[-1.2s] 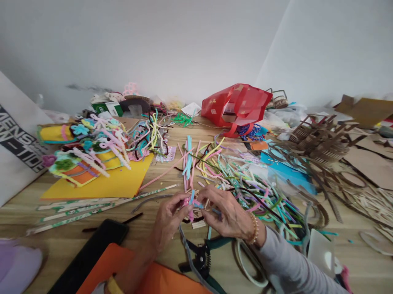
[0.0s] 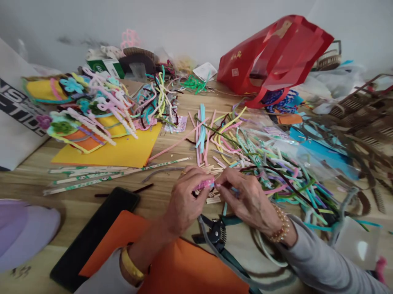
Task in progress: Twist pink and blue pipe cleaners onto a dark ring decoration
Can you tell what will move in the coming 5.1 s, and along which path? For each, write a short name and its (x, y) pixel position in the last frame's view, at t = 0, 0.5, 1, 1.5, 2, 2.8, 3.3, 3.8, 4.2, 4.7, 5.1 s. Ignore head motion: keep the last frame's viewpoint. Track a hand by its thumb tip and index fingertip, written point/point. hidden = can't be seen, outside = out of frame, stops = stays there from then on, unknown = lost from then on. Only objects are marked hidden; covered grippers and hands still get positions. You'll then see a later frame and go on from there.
dark ring decoration with pink and blue pipe cleaners: (206, 186) (210, 182) (208, 188) (210, 189) (212, 181) (207, 186) (212, 181) (212, 181) (215, 173) (212, 174) (213, 180)
left hand: (210, 184)/(217, 181) (210, 187)/(221, 181) (211, 188)/(217, 181) (213, 186)/(220, 183) (211, 190)/(224, 184) (211, 190)/(213, 168) (211, 184)/(212, 175) (208, 183)/(209, 177) (210, 177)/(207, 160) (209, 177)/(211, 168) (211, 184)/(212, 183)
right hand: (221, 187)/(218, 190) (215, 185)/(217, 190) (226, 192)/(215, 190) (225, 189)/(217, 191) (217, 189)/(219, 194) (219, 188)/(215, 179) (221, 179)/(218, 183) (220, 180)/(220, 165) (220, 180)/(213, 176) (219, 180)/(215, 181) (219, 194)/(215, 187)

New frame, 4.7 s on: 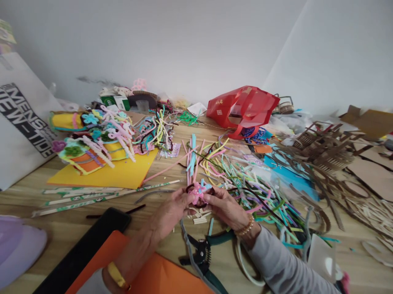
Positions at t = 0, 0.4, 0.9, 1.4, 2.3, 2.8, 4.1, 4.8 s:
dark ring decoration with pink and blue pipe cleaners: (198, 193) (199, 198) (197, 197) (199, 205) (203, 210) (198, 214) (195, 209) (199, 212)
left hand: (196, 195)/(199, 188) (198, 201)/(199, 201) (196, 197)/(198, 195) (198, 197)/(200, 206) (201, 203)/(204, 210) (198, 199)/(198, 211) (195, 194)/(193, 206) (196, 196)/(197, 209)
right hand: (204, 198)/(201, 198) (203, 209)/(201, 204) (203, 212)/(197, 202) (211, 194)/(201, 191) (204, 193)/(207, 200) (202, 197)/(203, 204) stops

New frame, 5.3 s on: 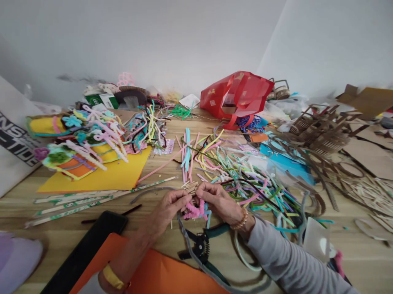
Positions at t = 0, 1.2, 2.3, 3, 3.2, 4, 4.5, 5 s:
dark ring decoration with pink and blue pipe cleaners: (195, 209) (191, 211) (189, 208) (191, 204) (192, 207) (191, 204) (189, 199) (192, 205)
left hand: (193, 198)/(192, 209) (192, 193)/(185, 206) (188, 191)/(186, 196) (184, 187)/(187, 196) (193, 196)/(190, 203) (188, 191)/(185, 197) (182, 186)/(184, 188) (191, 195)/(192, 183)
right hand: (198, 192)/(199, 200) (193, 200)/(198, 210) (196, 196)/(195, 201) (200, 190)/(201, 192) (198, 194)/(198, 195) (200, 192)/(199, 202) (200, 195)/(195, 197) (201, 198)/(197, 200)

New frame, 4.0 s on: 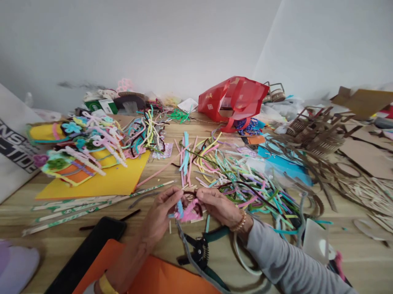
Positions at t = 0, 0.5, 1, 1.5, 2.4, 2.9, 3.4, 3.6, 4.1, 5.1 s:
dark ring decoration with pink and blue pipe cleaners: (189, 208) (187, 203) (190, 209) (191, 210) (188, 217) (188, 214) (192, 216) (194, 217) (188, 210) (183, 214)
left hand: (186, 195)/(183, 201) (180, 190)/(182, 192) (189, 199)/(190, 187) (186, 195)/(187, 200) (191, 203)/(187, 204) (189, 199)/(190, 198) (191, 200)/(190, 207) (192, 204)/(191, 211) (185, 195)/(184, 201) (187, 196)/(181, 204)
right hand: (198, 196)/(197, 206) (198, 198)/(193, 201) (198, 202)/(194, 204) (199, 199)/(197, 202) (194, 206)/(198, 213) (194, 199)/(195, 203) (195, 196)/(195, 201) (194, 196)/(196, 202) (195, 194)/(191, 200) (194, 202)/(194, 204)

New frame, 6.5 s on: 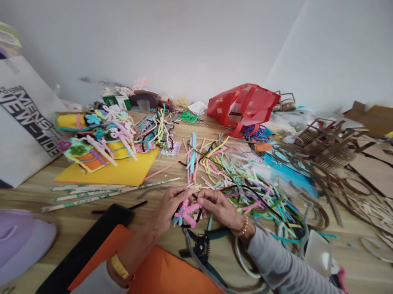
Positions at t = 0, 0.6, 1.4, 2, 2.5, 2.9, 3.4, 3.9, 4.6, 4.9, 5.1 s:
dark ring decoration with pink and blue pipe cleaners: (187, 212) (191, 202) (198, 208) (201, 208) (201, 204) (203, 206) (203, 208) (205, 209) (205, 205) stops
left hand: (194, 192)/(189, 199) (192, 189)/(191, 192) (198, 197)/(199, 201) (199, 200)/(200, 204) (196, 196)/(194, 204) (198, 196)/(197, 204) (198, 200)/(200, 204) (199, 201)/(199, 206) (200, 201)/(203, 202) (201, 204)/(205, 205) (200, 198)/(204, 199)
right hand: (199, 201)/(199, 208) (204, 192)/(203, 199) (201, 193)/(199, 193) (202, 191)/(204, 200) (205, 186)/(205, 199) (204, 188)/(201, 192) (200, 192)/(200, 195) (201, 191)/(201, 195) (203, 188)/(202, 191) stops

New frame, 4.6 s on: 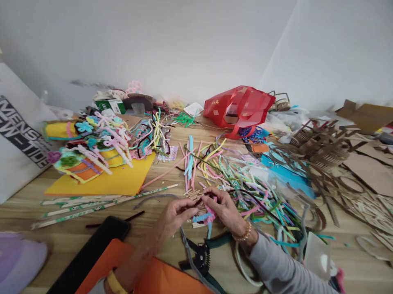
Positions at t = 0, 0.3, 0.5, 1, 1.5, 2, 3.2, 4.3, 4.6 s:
dark ring decoration with pink and blue pipe cleaners: (204, 214) (205, 214) (203, 212) (195, 200) (197, 200) (195, 203) (194, 190) (200, 200) (200, 198)
left hand: (199, 210)/(203, 211) (201, 213)/(204, 214) (198, 207)/(203, 208) (185, 195)/(185, 193) (187, 200)/(187, 193) (187, 197)/(185, 202) (189, 201)/(190, 188) (191, 203)/(192, 198) (188, 197)/(189, 195)
right hand: (202, 197)/(201, 199) (202, 197)/(201, 198) (202, 196)/(201, 198) (203, 197)/(196, 199) (204, 193)/(199, 203) (202, 201)/(196, 207) (200, 206)/(196, 201) (206, 199)/(201, 194) (205, 199)/(203, 195)

